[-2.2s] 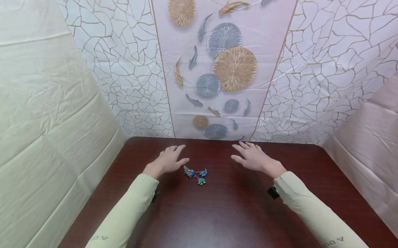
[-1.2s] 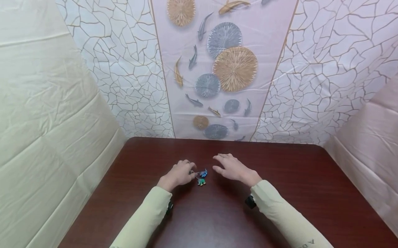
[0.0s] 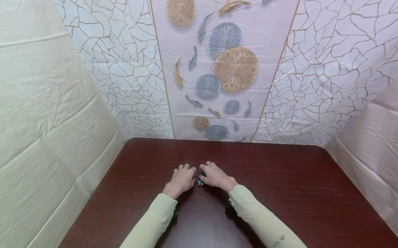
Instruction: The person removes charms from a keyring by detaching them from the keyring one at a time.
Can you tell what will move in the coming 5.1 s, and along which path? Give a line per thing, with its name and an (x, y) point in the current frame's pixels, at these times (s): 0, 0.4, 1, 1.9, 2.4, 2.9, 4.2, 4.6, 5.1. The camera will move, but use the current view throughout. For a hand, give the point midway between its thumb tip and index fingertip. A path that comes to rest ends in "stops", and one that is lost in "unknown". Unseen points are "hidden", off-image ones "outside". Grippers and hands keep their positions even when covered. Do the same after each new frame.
keyring with colorful charms: (199, 180) (198, 181) (199, 182) (206, 171) (209, 168) (210, 167) (225, 165) (227, 163) (228, 162)
small blue charm: hidden hidden (204, 169) (215, 155) (223, 155) (225, 159) (238, 154) (242, 154) (244, 154)
left hand: (199, 176) (197, 176) (200, 175) (210, 165) (213, 161) (214, 158) (229, 160) (231, 158) (231, 157)
right hand: (204, 175) (205, 176) (203, 170) (212, 157) (220, 157) (219, 159) (230, 152) (233, 153) (234, 153)

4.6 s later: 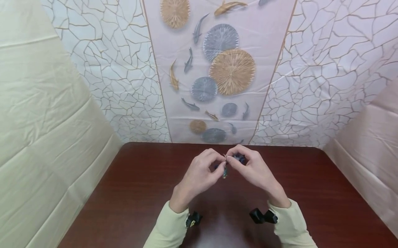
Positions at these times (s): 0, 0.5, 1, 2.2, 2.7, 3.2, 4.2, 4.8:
keyring with colorful charms: (225, 169) (226, 169) (227, 170) (225, 175) (225, 177) stops
small blue charm: (240, 159) (242, 159) (243, 161) (230, 175) stops
right hand: (231, 158) (232, 158) (232, 160) (231, 164) stops

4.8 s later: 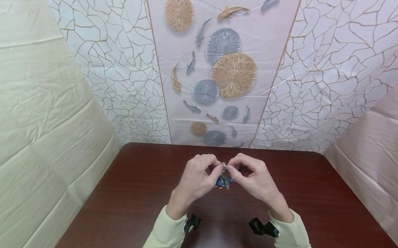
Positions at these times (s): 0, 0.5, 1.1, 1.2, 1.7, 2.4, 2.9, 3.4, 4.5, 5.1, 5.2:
small blue charm: (231, 180) (231, 181) (233, 182) (233, 183) (231, 185) (233, 184) (232, 185) (234, 186) (234, 186) (249, 184) (251, 185)
right hand: (232, 168) (230, 170) (231, 171) (230, 171) (230, 172) (231, 172) (230, 173) (235, 174) (233, 175) (247, 174) (250, 175)

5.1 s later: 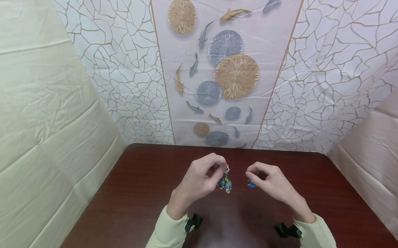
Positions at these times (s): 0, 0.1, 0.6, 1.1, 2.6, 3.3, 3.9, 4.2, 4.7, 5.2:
small blue charm: (251, 184) (254, 185) (263, 187) (273, 192) (276, 196) (276, 196) (276, 196) (276, 196) hidden hidden
right hand: (250, 174) (252, 175) (261, 178) (270, 182) (271, 177) (264, 171) (252, 168) (245, 170) (233, 174) (227, 176)

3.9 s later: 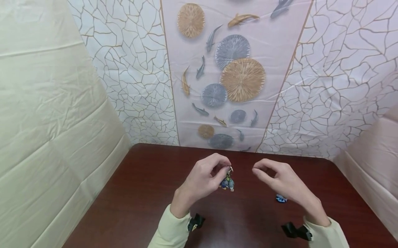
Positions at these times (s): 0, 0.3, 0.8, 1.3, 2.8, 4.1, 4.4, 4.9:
right hand: (257, 170) (249, 172) (237, 176) (232, 178) (233, 180) stops

